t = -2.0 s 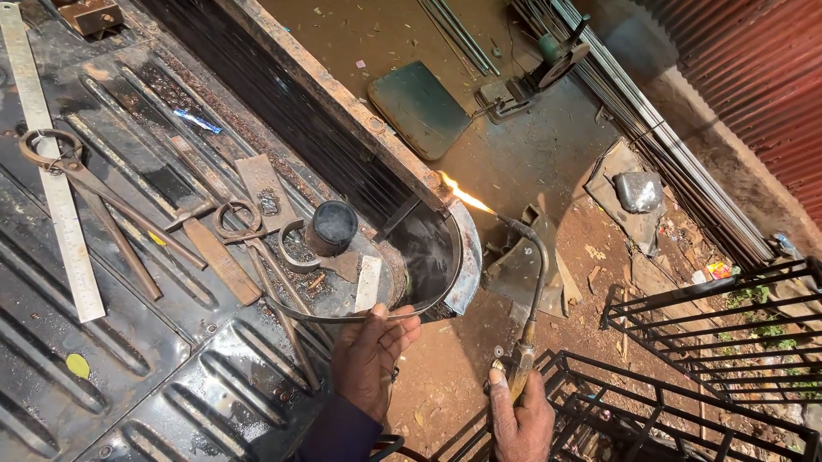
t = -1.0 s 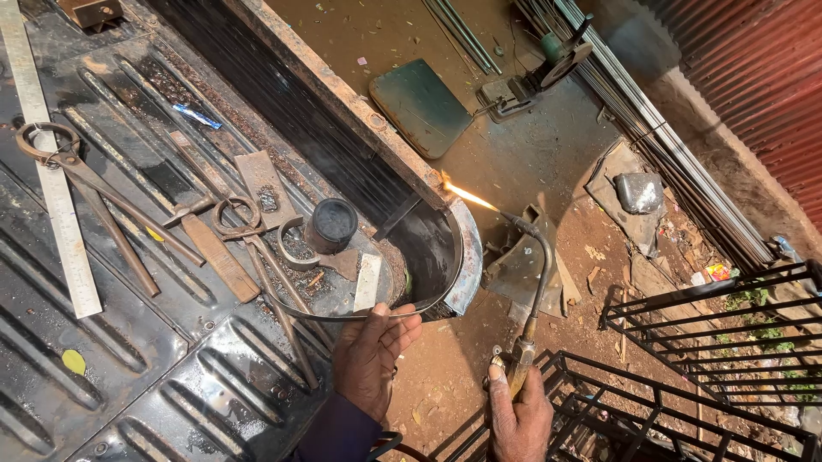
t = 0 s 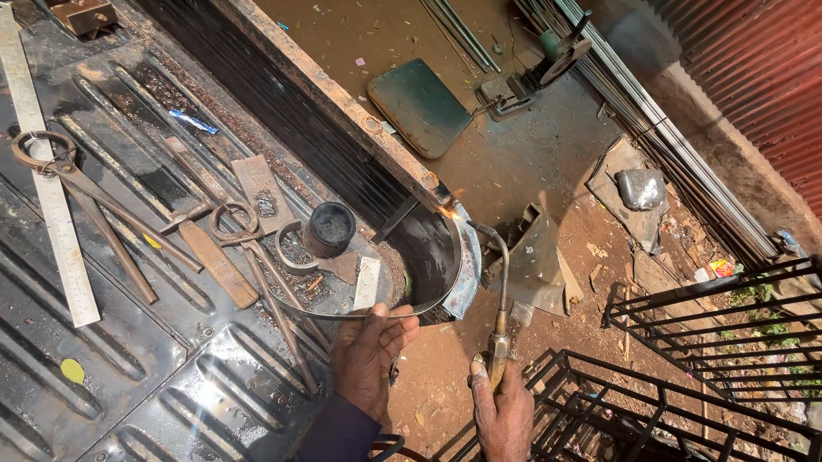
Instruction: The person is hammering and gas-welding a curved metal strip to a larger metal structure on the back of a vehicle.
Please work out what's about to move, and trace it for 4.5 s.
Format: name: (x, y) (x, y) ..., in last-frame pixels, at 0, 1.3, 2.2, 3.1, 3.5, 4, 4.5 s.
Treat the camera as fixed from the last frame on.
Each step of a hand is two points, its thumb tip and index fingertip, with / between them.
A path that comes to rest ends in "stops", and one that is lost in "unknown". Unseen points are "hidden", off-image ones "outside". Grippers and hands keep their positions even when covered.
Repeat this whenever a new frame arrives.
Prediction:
gas welding torch: (501, 321) (495, 315) (362, 292) (358, 293) (400, 316) (488, 320) (482, 316)
curved metal strip: (401, 316) (401, 314) (149, 441) (132, 460) (232, 401) (386, 310) (394, 315)
left hand: (377, 307)/(389, 308) (376, 306)/(388, 307) (135, 438)/(157, 430) outside/(135, 449) (203, 400)/(224, 395) (363, 302)/(373, 300) (368, 306)/(378, 309)
right hand: (479, 366)/(485, 369) (474, 362)/(481, 361) (354, 342)/(374, 336) (351, 341)/(367, 331) (384, 374)/(394, 360) (461, 366)/(472, 360) (458, 360)/(469, 355)

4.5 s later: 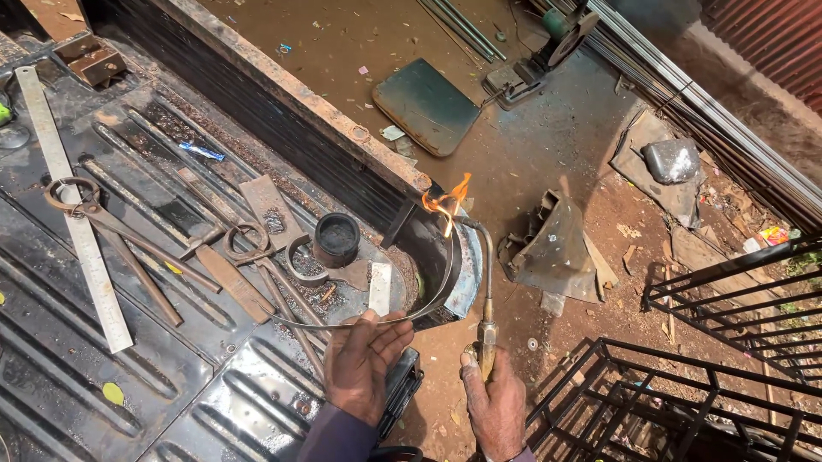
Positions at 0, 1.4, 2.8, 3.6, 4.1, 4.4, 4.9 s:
left hand: (367, 313)/(380, 315) (375, 316)/(385, 316) (381, 308)/(394, 310) stops

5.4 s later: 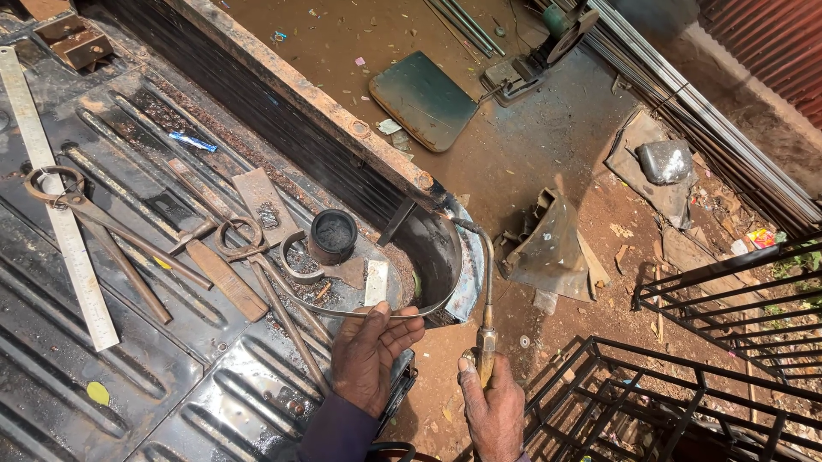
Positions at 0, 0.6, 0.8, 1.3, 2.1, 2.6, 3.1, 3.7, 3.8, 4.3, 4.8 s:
gas welding torch: (488, 316) (489, 316) (489, 316) (488, 315) (487, 312) (485, 312) (531, 326) (626, 343) (556, 362) (509, 361) (506, 363)
right hand: (465, 364)/(476, 362) (465, 363)/(475, 362) (467, 363)/(475, 361) (465, 362)/(475, 362) (466, 360)/(473, 359) (464, 358)/(474, 357) (493, 373)/(499, 368) (583, 399)/(594, 387) (531, 420)/(543, 405) (488, 410)/(504, 407) (484, 411)/(504, 404)

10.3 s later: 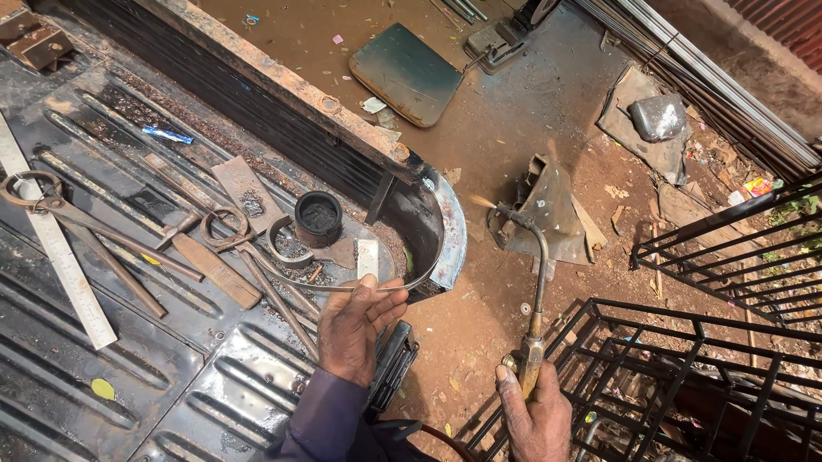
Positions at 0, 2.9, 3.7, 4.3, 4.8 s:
gas welding torch: (536, 325) (690, 281) (638, 288) (621, 275) (621, 259)
hammer with a flat wooden handle: (211, 266) (71, 286) (390, 285) (401, 285) (407, 294)
left hand: (366, 281)/(381, 283) (131, 277)/(113, 285) (391, 263)/(405, 282) (408, 270)/(422, 282) (419, 277)/(428, 295)
right hand: (505, 374)/(517, 366) (707, 352)/(708, 345) (633, 353)/(621, 353) (628, 342)/(617, 346) (620, 317)/(624, 326)

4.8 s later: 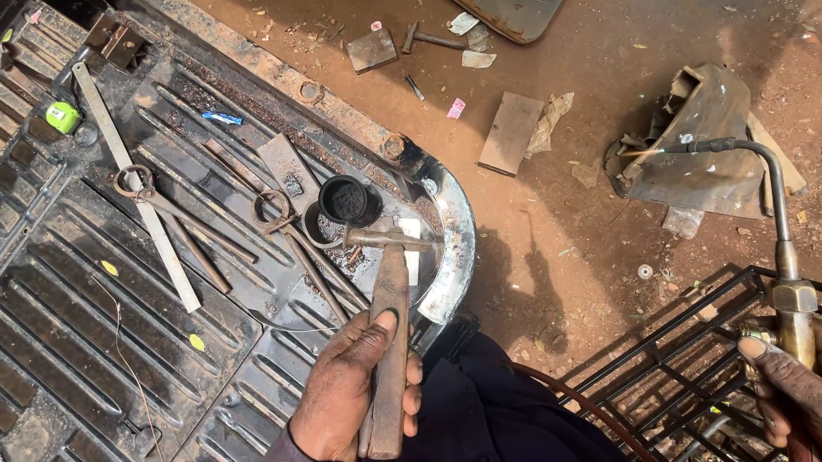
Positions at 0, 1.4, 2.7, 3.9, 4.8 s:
gas welding torch: (786, 259) (759, 253) outside (681, 323) (679, 328)
hammer with a flat wooden handle: (388, 329) (358, 372) (215, 337) stops
left hand: (390, 319)/(411, 334) (356, 364)/(371, 386) (296, 348)/(316, 332) (311, 363)/(324, 355) (313, 362)/(325, 354)
right hand: (759, 349)/(766, 359) (741, 340)/(739, 334) outside (748, 461)/(740, 393) (737, 459)/(741, 383)

